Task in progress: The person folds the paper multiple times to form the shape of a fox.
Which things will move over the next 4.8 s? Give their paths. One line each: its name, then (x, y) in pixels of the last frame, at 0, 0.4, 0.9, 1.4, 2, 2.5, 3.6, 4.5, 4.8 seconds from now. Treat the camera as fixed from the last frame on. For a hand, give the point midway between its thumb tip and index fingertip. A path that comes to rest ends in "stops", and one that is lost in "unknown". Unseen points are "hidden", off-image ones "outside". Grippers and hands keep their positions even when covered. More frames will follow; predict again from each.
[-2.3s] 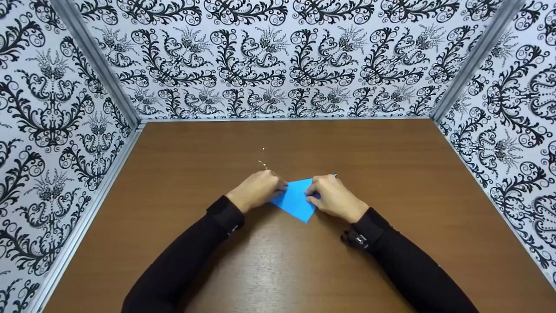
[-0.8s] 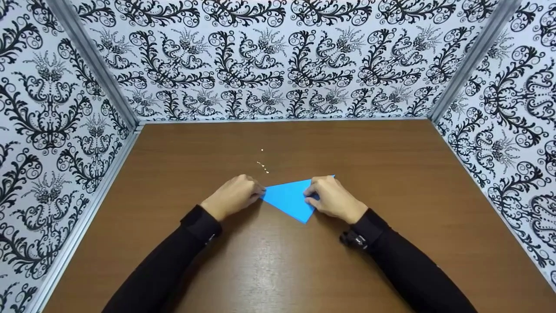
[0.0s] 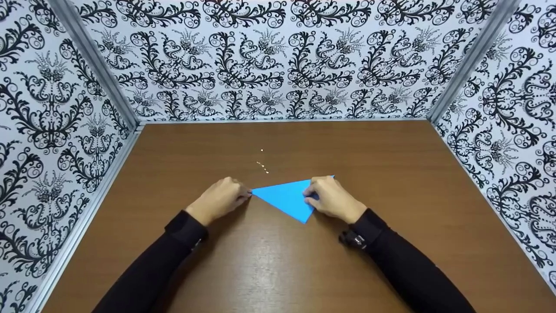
left hand: (251, 198) (247, 199) (246, 201) (269, 194) (284, 201) stops
right hand: (306, 200) (306, 199) (306, 200) (306, 200) (306, 200) (306, 200) (313, 186) stops

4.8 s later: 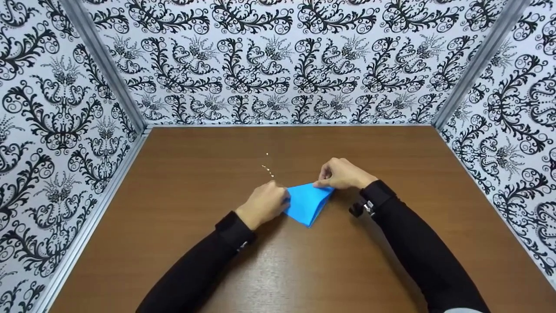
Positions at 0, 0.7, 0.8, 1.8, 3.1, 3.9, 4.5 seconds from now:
blue origami paper: (301, 201) (302, 199) (302, 200) (303, 190) (299, 179) stops
left hand: (288, 207) (287, 207) (286, 207) (291, 179) (294, 172) (295, 173) (297, 176)
right hand: (319, 188) (320, 188) (319, 188) (322, 180) (318, 175) (314, 172) (306, 176)

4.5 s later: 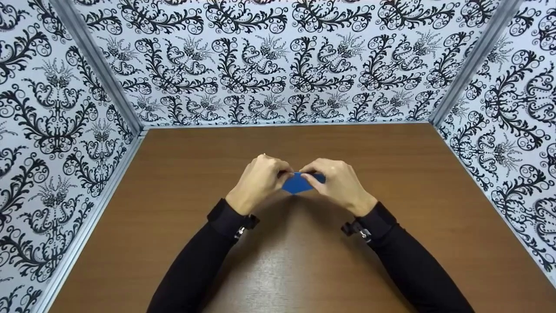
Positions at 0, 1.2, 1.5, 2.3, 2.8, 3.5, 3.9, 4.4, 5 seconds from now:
right hand: (303, 176) (316, 175) (325, 171) (345, 163) (349, 160) (323, 164) (308, 175) stops

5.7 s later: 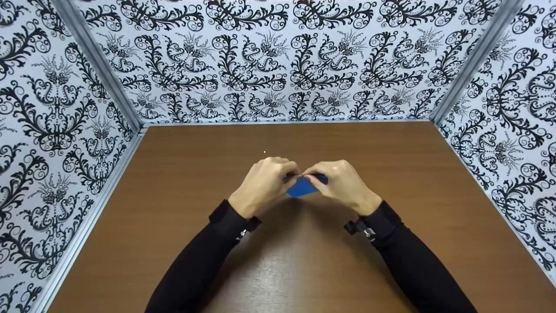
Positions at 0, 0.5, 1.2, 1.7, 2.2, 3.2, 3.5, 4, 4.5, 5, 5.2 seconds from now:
blue origami paper: (300, 186) (298, 183) (298, 180) (300, 177) (302, 176) (301, 180) (300, 184) (297, 188) (297, 191) (299, 197) (300, 198)
left hand: (298, 179) (287, 178) (268, 172) (254, 165) (245, 155) (271, 159) (279, 162) (286, 171) (289, 185) (287, 193) (286, 194)
right hand: (307, 179) (310, 178) (313, 175) (316, 173) (317, 172) (314, 174) (314, 174) (308, 175) (304, 178) (303, 186) (303, 185)

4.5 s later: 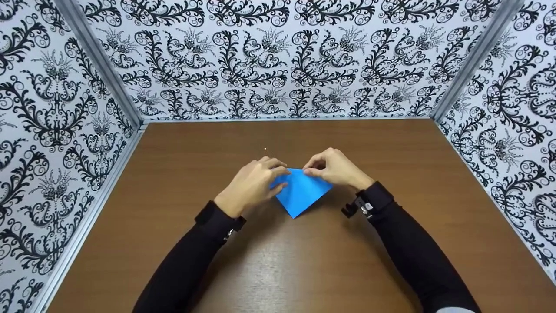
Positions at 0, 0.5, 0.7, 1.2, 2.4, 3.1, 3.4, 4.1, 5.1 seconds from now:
left hand: (290, 181) (288, 189) (287, 190) (288, 195) (286, 202) stops
right hand: (305, 175) (304, 182) (304, 182) (305, 184) (304, 183) (305, 184) (303, 196) (301, 215) (301, 217)

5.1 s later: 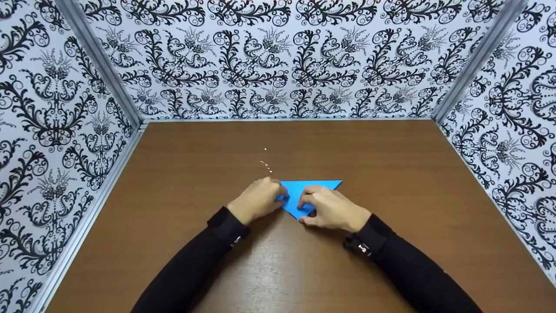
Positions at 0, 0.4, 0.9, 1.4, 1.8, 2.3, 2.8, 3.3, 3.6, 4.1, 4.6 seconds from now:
left hand: (286, 203) (286, 203) (286, 203) (286, 203) (286, 202) (286, 202) (285, 201) (283, 199) (282, 197) stops
right hand: (301, 218) (302, 217) (301, 211) (301, 210) (300, 207) (300, 201) (298, 199) (299, 193) (301, 190) stops

